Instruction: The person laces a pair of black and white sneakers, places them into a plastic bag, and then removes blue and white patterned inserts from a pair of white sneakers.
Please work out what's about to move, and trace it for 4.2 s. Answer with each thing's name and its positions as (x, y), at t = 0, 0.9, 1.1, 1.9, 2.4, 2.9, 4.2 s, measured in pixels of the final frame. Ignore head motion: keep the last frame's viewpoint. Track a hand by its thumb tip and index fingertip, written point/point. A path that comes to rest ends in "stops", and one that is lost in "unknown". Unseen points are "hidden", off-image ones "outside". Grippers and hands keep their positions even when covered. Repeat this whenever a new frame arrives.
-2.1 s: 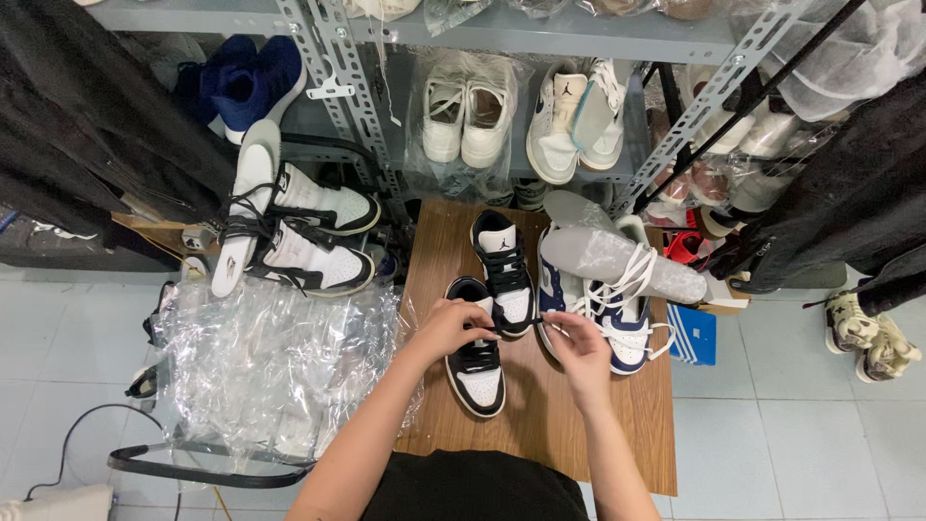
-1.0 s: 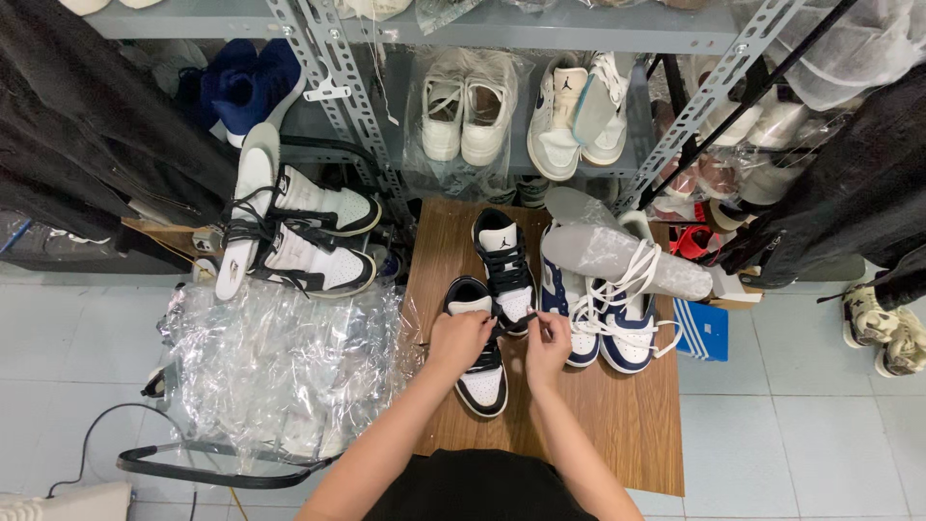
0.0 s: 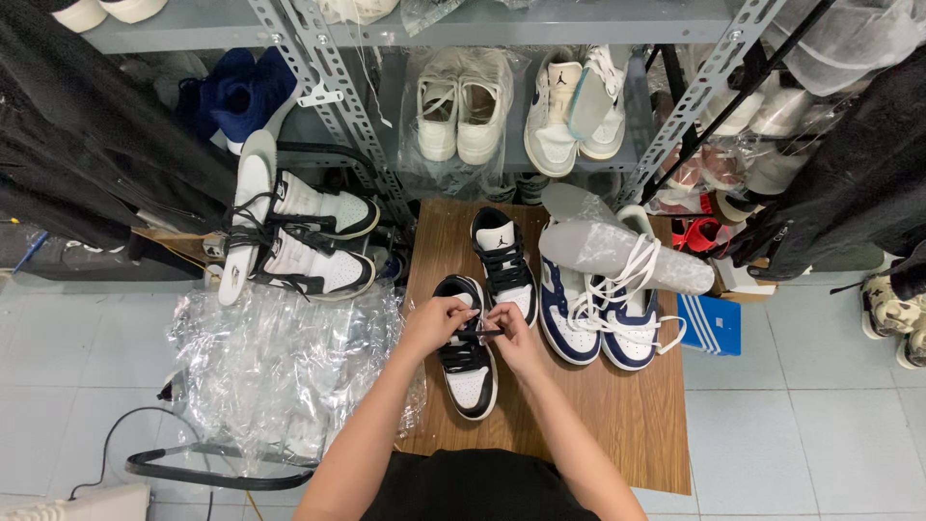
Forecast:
left hand: (472, 314)/(466, 318) (457, 326)/(460, 314) (463, 328)/(467, 317) (478, 327)/(480, 310) (471, 326)/(476, 313) (483, 329)/(483, 320) (476, 320)/(468, 319)
right hand: (486, 324)/(490, 315) (478, 321)/(479, 309) (482, 318)/(483, 308) (496, 320)/(490, 302) (501, 321)/(490, 310) (510, 321)/(502, 318) (494, 325)/(491, 312)

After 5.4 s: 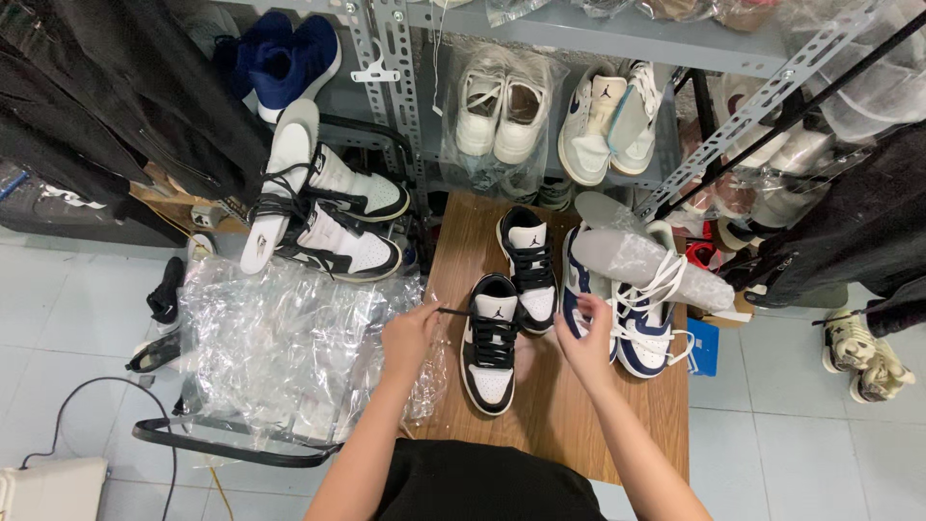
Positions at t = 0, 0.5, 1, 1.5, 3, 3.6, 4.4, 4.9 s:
left hand: (437, 315)/(441, 304) (450, 324)/(439, 309) (447, 319)/(452, 296) (454, 322)/(455, 312) (461, 311)/(463, 308) (467, 314)/(467, 308) (466, 311)/(468, 312) (464, 307)/(470, 303)
right hand: (560, 318)/(580, 299) (483, 328)/(483, 320) (483, 331)/(482, 330) (485, 325)/(486, 324) (474, 309)/(480, 312) (482, 308)/(485, 309) (473, 326)/(471, 313) (485, 316)/(481, 306)

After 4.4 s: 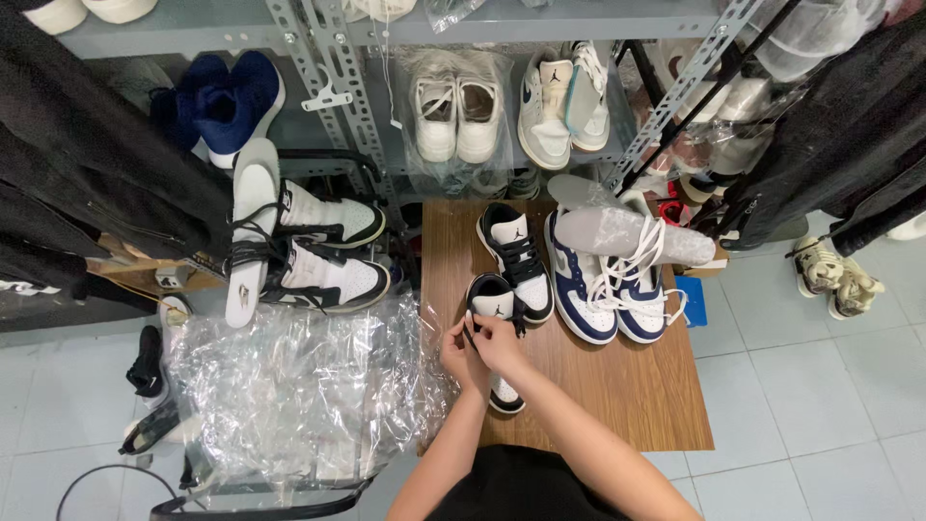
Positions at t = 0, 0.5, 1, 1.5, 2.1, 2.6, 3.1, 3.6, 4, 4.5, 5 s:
black and white low-top sneaker: (496, 343) (507, 344) (521, 348) (552, 352) (576, 351) (575, 352) (565, 355) (552, 361) (552, 357) (518, 341) (682, 368)
black and white low-top sneaker: (517, 260) (517, 260) (517, 260) (517, 260) (517, 260) (517, 260) (517, 260) (517, 260) (522, 271) (538, 335) (553, 354)
left hand: (467, 320)/(468, 320) (464, 316)/(468, 311) (468, 314)/(468, 304) (484, 326)/(479, 310) (496, 303)/(492, 301) (496, 306)/(502, 308) (520, 323)/(514, 308) (520, 341)/(515, 330) (490, 328)/(484, 317) (477, 307)/(477, 300) (448, 365)/(411, 344)
right hand: (476, 333)/(471, 320) (488, 321)/(482, 312) (486, 321)/(483, 314) (524, 275)/(528, 276) (504, 281)/(507, 278) (528, 319)/(538, 293) (542, 308)/(540, 319) (489, 320)/(502, 317) (509, 267)/(502, 205) (526, 329)/(529, 293) (535, 337)/(513, 286)

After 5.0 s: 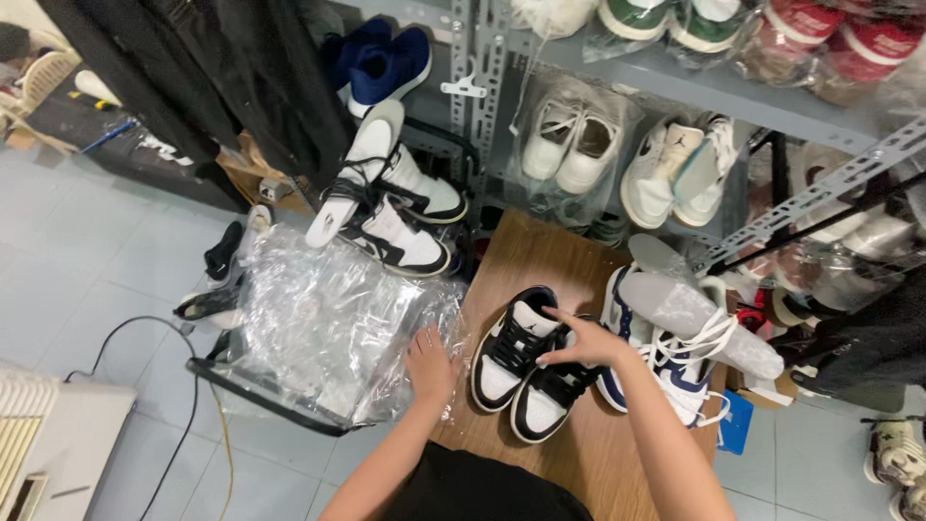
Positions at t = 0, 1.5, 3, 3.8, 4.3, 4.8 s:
black and white low-top sneaker: (557, 385) (564, 453) stops
clear plastic bag: (354, 330) (549, 291) (557, 330) (548, 315) (549, 299) (541, 291)
left hand: (458, 357)/(433, 323) (506, 191)/(526, 192) (551, 322)/(548, 317) (621, 389)/(642, 374) (598, 425)/(607, 412) (503, 305)/(503, 293)
right hand: (547, 364)/(547, 310) (596, 434)/(589, 425) (552, 377)/(558, 399) (554, 363)/(553, 324) (545, 279)/(578, 238) (632, 391)/(625, 384)

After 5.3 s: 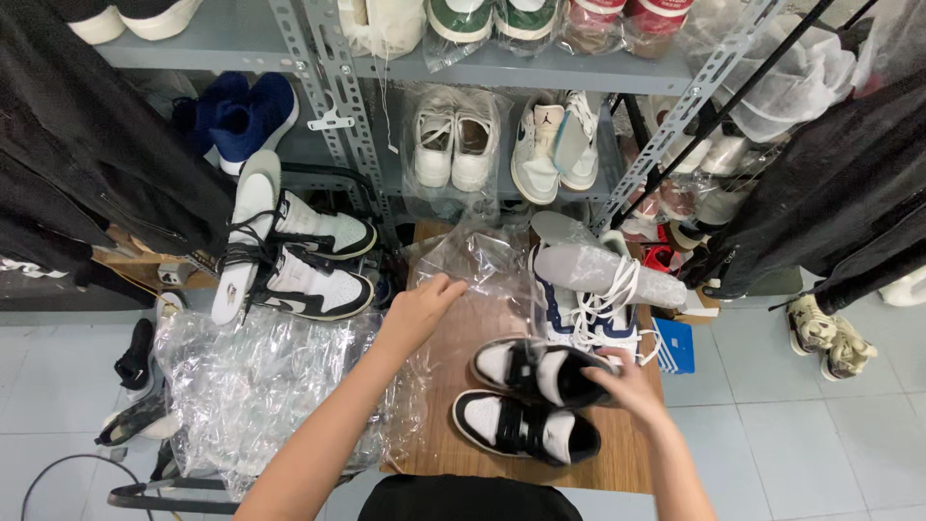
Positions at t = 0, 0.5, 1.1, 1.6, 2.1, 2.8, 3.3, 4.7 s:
black and white low-top sneaker: (547, 373) (612, 373) (497, 355) (453, 333) (410, 315) (434, 283) (450, 278) (468, 270)
clear plastic bag: (475, 289) (466, 302) (422, 321) (407, 313) (406, 308) (442, 292) stops
left hand: (440, 304)/(460, 286) (473, 312)/(495, 277) (510, 373)/(545, 325) (509, 387)/(544, 338) (514, 421)/(552, 397) (414, 377)/(388, 366) (406, 371)/(402, 359) (405, 358)/(399, 345)
right hand: (589, 372)/(598, 355) (717, 398)/(666, 392) (587, 366)/(554, 389) (554, 332)/(505, 369) (494, 325)/(472, 329) (490, 294)/(449, 309) (495, 294)/(455, 311) (484, 302)/(510, 294)

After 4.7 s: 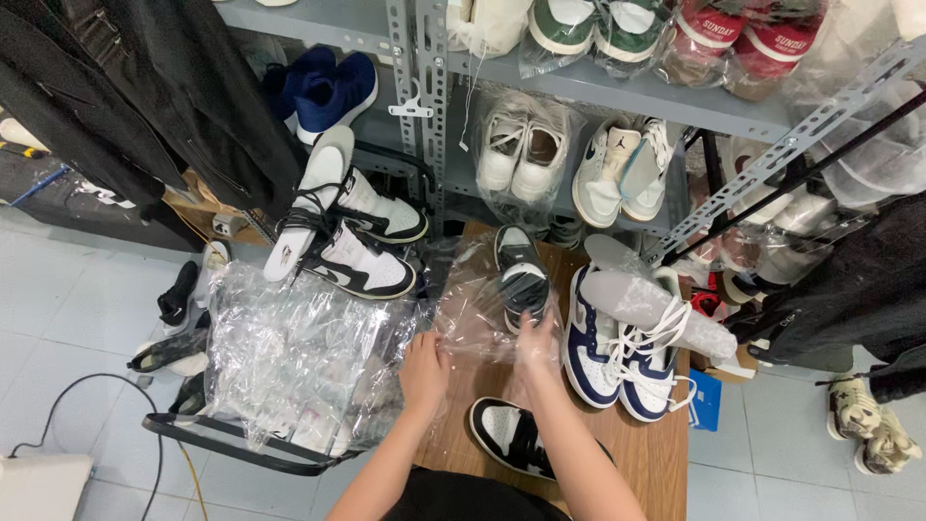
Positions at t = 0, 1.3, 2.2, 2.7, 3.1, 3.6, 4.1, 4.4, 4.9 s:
black and white low-top sneaker: (524, 441) (543, 433) (533, 404) (505, 355) (465, 307) (478, 295) (453, 302) stops
clear plastic bag: (485, 292) (489, 304) (493, 300) (492, 300) (482, 307) (493, 301) (479, 310) (486, 322) (481, 326)
left hand: (440, 353)/(437, 339) (430, 351)/(420, 352) (448, 346)/(441, 345) (475, 364)/(461, 372) (477, 374)/(466, 379) (470, 381)/(461, 387) (459, 393)/(452, 391) (450, 402)/(434, 372) (467, 358)/(433, 313)
right hand: (526, 313)/(552, 310) (606, 459)/(590, 437) (587, 431)/(571, 433) (543, 380)/(531, 383) (508, 334)/(491, 343) (497, 338)/(505, 337) (487, 359)/(489, 340) (598, 351)/(591, 349) (499, 359)/(542, 319)

